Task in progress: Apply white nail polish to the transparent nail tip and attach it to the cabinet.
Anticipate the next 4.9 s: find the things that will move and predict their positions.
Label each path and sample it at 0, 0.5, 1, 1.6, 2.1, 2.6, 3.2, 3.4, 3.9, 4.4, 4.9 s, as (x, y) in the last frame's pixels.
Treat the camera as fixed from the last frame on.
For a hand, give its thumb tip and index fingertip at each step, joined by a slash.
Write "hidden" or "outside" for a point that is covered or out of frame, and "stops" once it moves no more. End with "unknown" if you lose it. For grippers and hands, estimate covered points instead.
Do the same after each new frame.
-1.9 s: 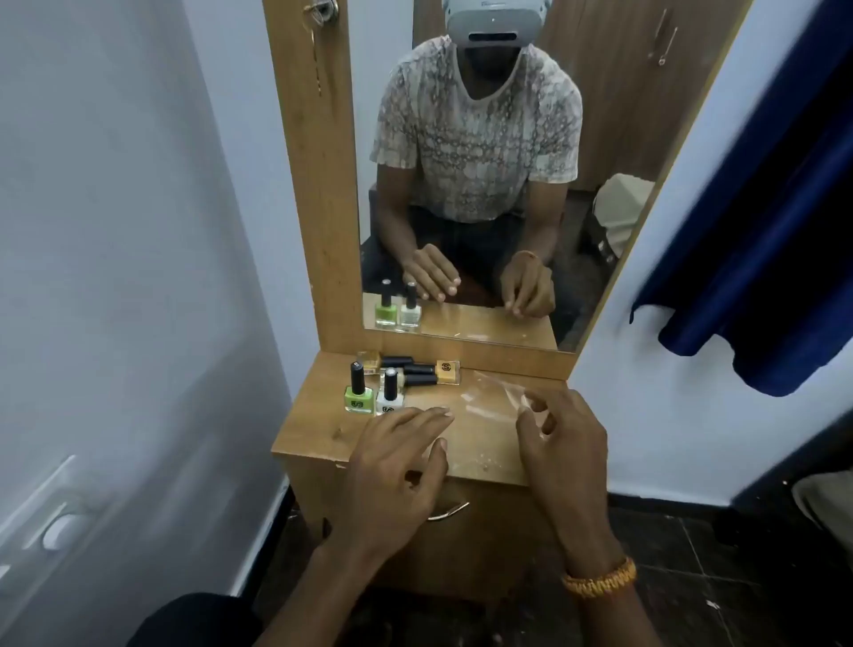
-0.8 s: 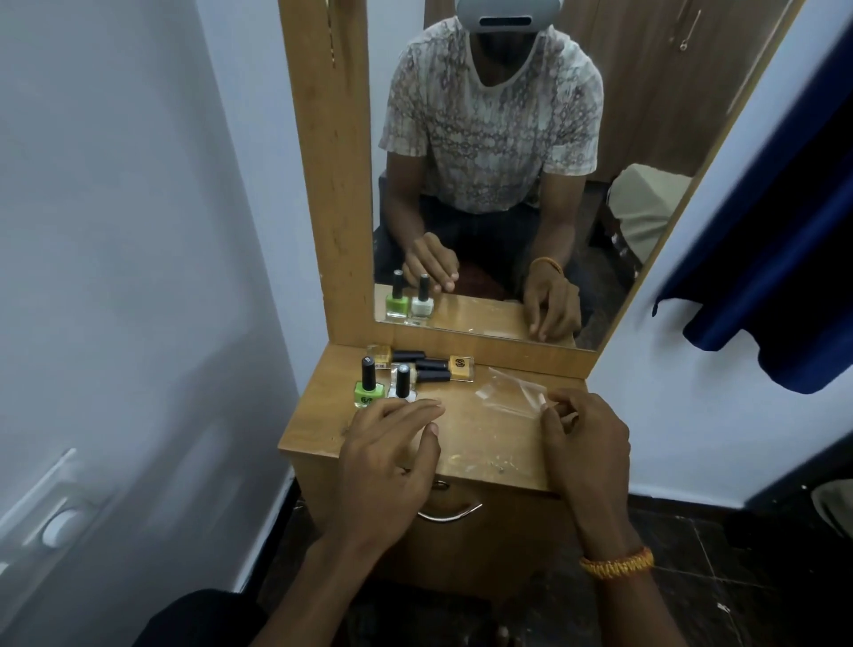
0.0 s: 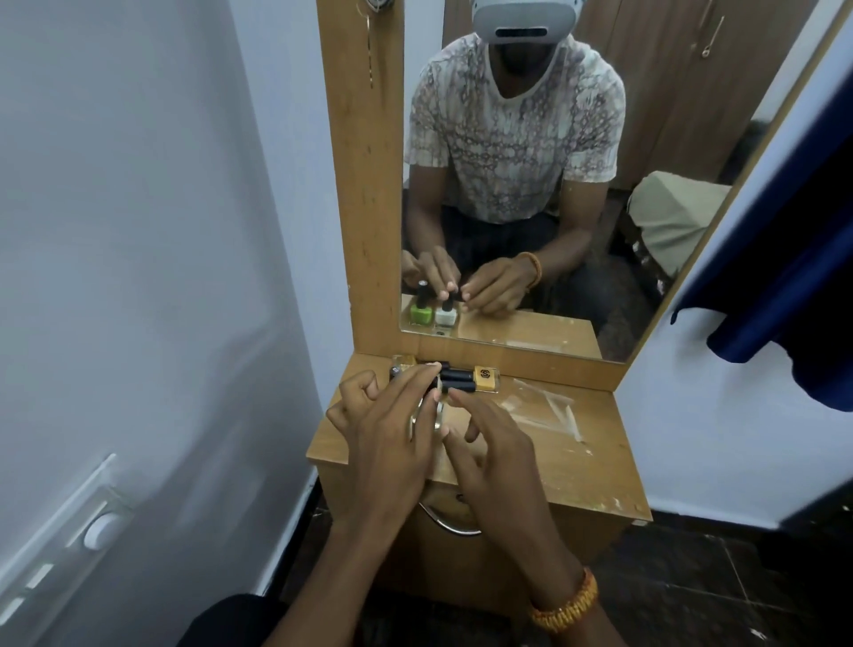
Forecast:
white nail polish bottle: (428, 416) (455, 410) (482, 417) (480, 431) (475, 439) (465, 430) (466, 431) (465, 429) (465, 434) (466, 434) (447, 419)
black brush cap of the white polish: (437, 383) (474, 395) (517, 401) (512, 411) (504, 425) (495, 417) (494, 421) (493, 416) (486, 423) (492, 422) (505, 401)
left hand: (432, 391)/(435, 360) (469, 406)/(466, 369) (478, 433)/(471, 389) (493, 452)/(482, 404) (475, 444)/(486, 408) (461, 436)/(473, 410) (457, 436)/(472, 409) (457, 434)/(470, 408) (455, 435)/(466, 411) (459, 437)/(472, 415) (433, 423)/(441, 397)
right hand: (446, 427)/(443, 388) (466, 408)/(460, 382) (510, 392)/(499, 406) (505, 395)/(495, 419) (496, 412)/(494, 421) (485, 415)/(484, 412) (487, 414)/(485, 419) (483, 420)/(481, 404) (495, 428)/(484, 423) (485, 422)/(481, 422) (504, 405)/(504, 388)

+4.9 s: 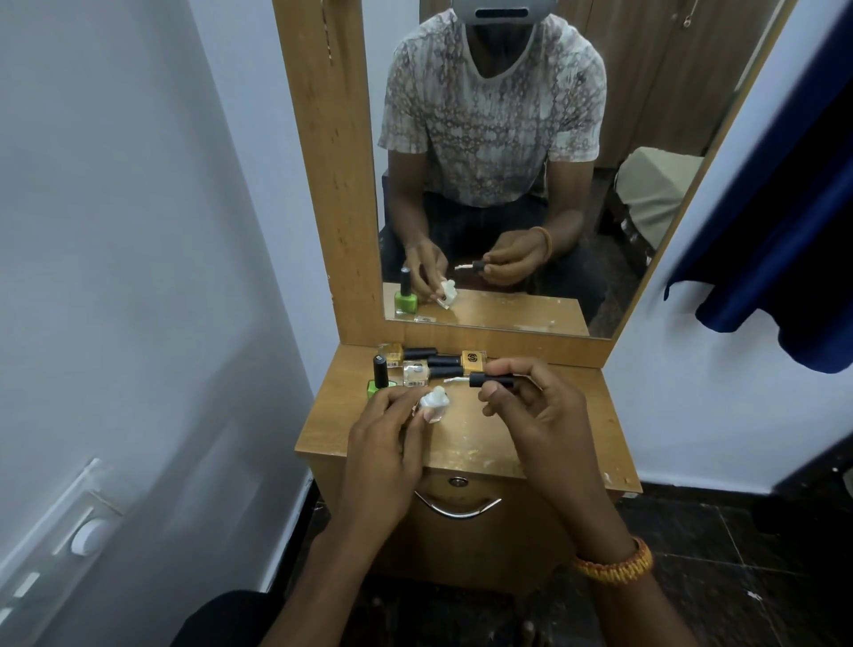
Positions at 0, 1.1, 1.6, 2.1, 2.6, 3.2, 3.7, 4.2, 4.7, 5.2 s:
black brush cap of the white polish: (490, 382) (596, 370) (603, 371) (599, 371) (568, 405) (544, 410) (527, 420) (521, 422) (514, 432) (511, 432)
transparent nail tip: hidden (515, 399) (499, 418) (484, 437) (468, 456) (475, 451) stops
left hand: (421, 409)/(427, 382) (502, 406)/(504, 381) (492, 385)/(497, 373) (487, 424)/(494, 398) (459, 443)/(461, 458) (476, 447)/(461, 454) (476, 446)/(469, 445) (474, 442)/(465, 439) stops
right hand: (490, 386)/(489, 369) (603, 380)/(602, 363) (610, 377)/(609, 362) (605, 378)/(603, 361) (571, 400)/(570, 396) (548, 413)/(546, 391) (527, 422)/(529, 403) (520, 424)/(523, 405) (509, 436)/(513, 420) (506, 435)/(508, 420)

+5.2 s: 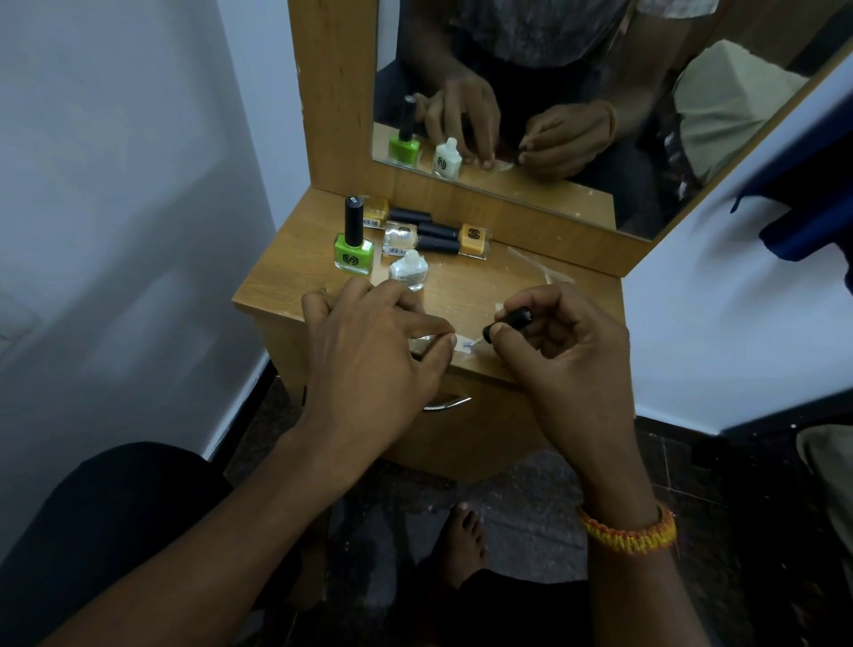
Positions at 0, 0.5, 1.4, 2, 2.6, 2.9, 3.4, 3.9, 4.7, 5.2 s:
black brush cap of the white polish: (507, 326) (507, 330) (508, 328) (518, 331) (513, 324) (524, 325) (504, 335) (522, 330) (512, 327) (521, 329)
right hand: (500, 329)/(507, 311) (498, 334)/(506, 318) (498, 332)/(505, 318) (504, 334)/(510, 320) (501, 325)/(509, 312) (511, 326)/(518, 313) (491, 338)/(495, 325) (508, 332)/(514, 318) stops

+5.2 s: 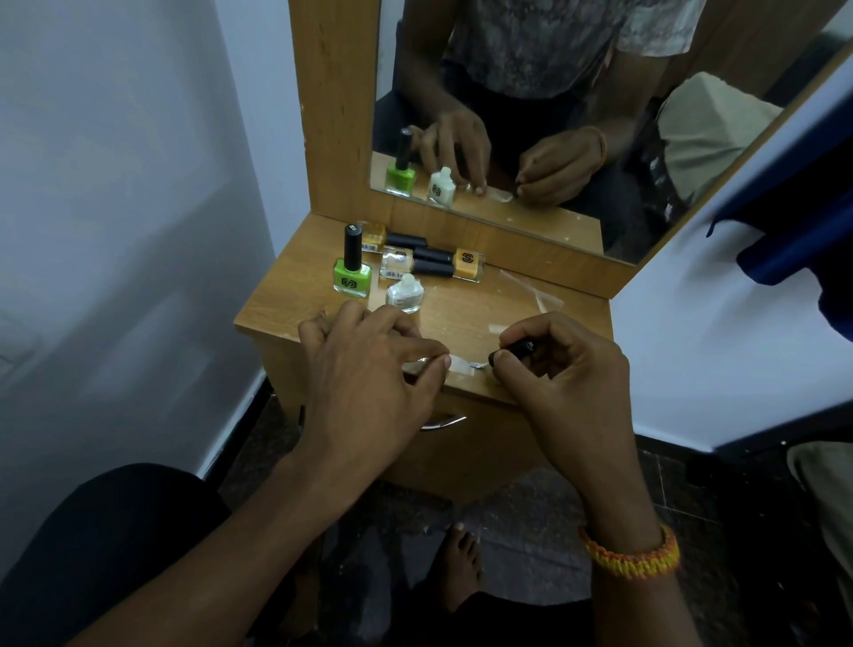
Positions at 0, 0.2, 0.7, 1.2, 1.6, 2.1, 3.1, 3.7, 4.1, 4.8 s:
black brush cap of the white polish: (513, 351) (502, 353) (514, 352) (545, 323) (543, 297) (452, 235) (428, 248) (417, 263) (420, 264) (430, 270)
transparent nail tip: (460, 365) (461, 364) (458, 364) (452, 361) (429, 355) (389, 345) (385, 334) stops
left hand: (447, 353)/(440, 346) (447, 354)/(440, 347) (441, 355)/(440, 346) (436, 353)/(439, 347) (429, 352)/(436, 351) (432, 356)/(435, 350) (434, 334)/(435, 348) (433, 328)/(435, 342) (426, 327)/(433, 338) (431, 334)/(433, 332)
right hand: (498, 353)/(502, 342) (489, 357)/(493, 345) (499, 355)/(502, 344) (546, 325)/(549, 309) (552, 311)/(552, 287) (457, 233)/(464, 201) (421, 240)/(440, 202) (410, 274)/(402, 261) (412, 271)/(406, 267) (426, 279)/(412, 270)

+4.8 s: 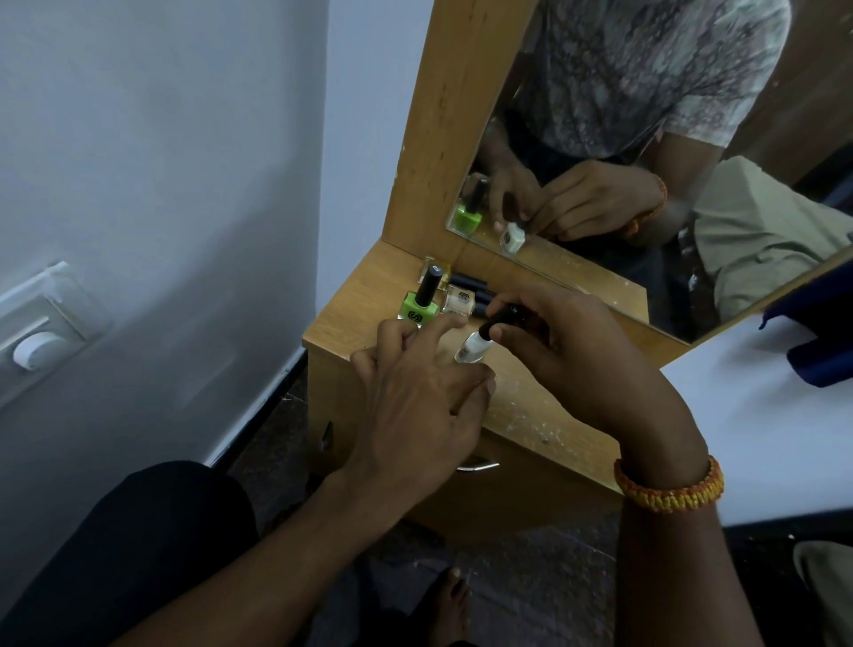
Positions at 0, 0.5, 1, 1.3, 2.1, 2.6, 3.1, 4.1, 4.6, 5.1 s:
white nail polish bottle: (473, 348) (474, 346) (474, 347) (472, 348) (479, 332) (482, 325) (481, 333) (486, 332) (509, 341) (508, 340)
black brush cap of the white polish: (503, 320) (502, 321) (500, 322) (496, 322) (514, 316) (513, 316) (520, 318) (523, 322) (554, 328) (553, 332)
left hand: (493, 382)/(492, 379) (487, 385)/(487, 374) (483, 352)/(457, 333) (489, 350)/(461, 335) (476, 349)/(464, 337) (476, 341)/(467, 330) (477, 346)/(471, 336) (482, 346)/(478, 337) (504, 352)/(500, 341) (502, 354)/(501, 338)
right hand: (497, 329)/(485, 317) (496, 330)/(487, 317) (499, 331)/(488, 320) (495, 332)/(482, 316) (510, 323)/(498, 308) (513, 289)/(525, 331) (517, 324)/(512, 320) (522, 344)/(519, 295) (534, 312)/(546, 336) (530, 331)/(545, 359)

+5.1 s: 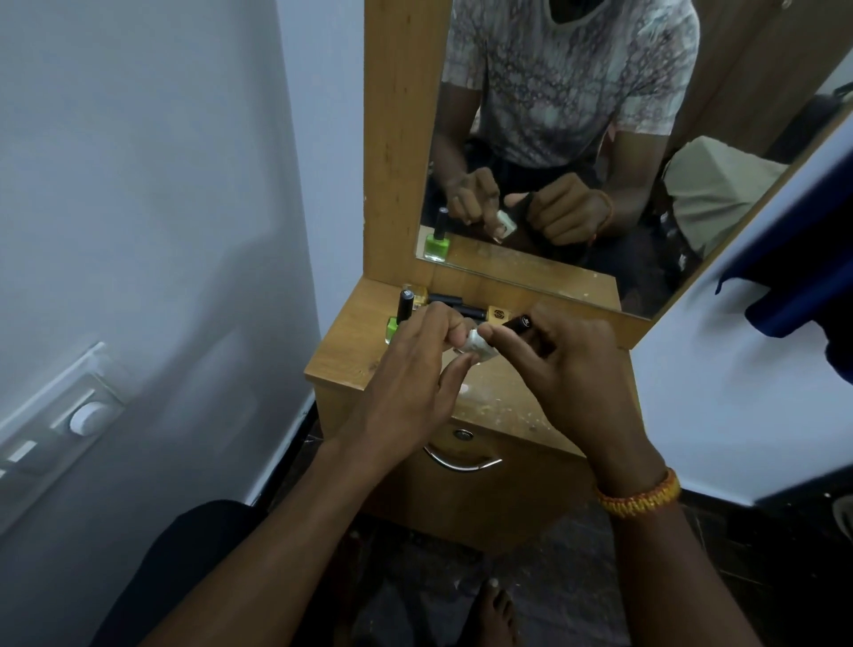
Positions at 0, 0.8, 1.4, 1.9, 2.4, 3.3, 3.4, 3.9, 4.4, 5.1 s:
white nail polish bottle: (478, 343) (483, 348) (482, 351) (492, 320) (514, 330) (415, 391) (416, 391) (408, 391) (393, 387) (385, 379)
black brush cap of the white polish: (510, 328) (513, 334) (511, 332) (533, 301) (553, 310) (431, 360) (428, 362) (420, 365) (402, 358) (390, 355)
transparent nail tip: (464, 390) (464, 390) (464, 390) (464, 390) (458, 390) (389, 401) (391, 402) (390, 401) (383, 400) (378, 397)
left hand: (473, 355)/(466, 341) (477, 357)/(466, 351) (476, 359)/(462, 357) (462, 336)/(437, 317) (462, 373)/(451, 366) (413, 370)/(423, 362) (412, 368)/(422, 358) (408, 361)/(418, 351) (394, 359)/(401, 354) (382, 360)/(391, 348)
right hand: (489, 331)/(510, 353) (495, 312)/(513, 348) (489, 335)/(497, 335) (517, 307)/(517, 302) (540, 314)/(537, 309) (418, 371)/(429, 375) (416, 373)/(425, 374) (405, 381)/(426, 385) (390, 378)/(408, 382) (385, 389)/(393, 380)

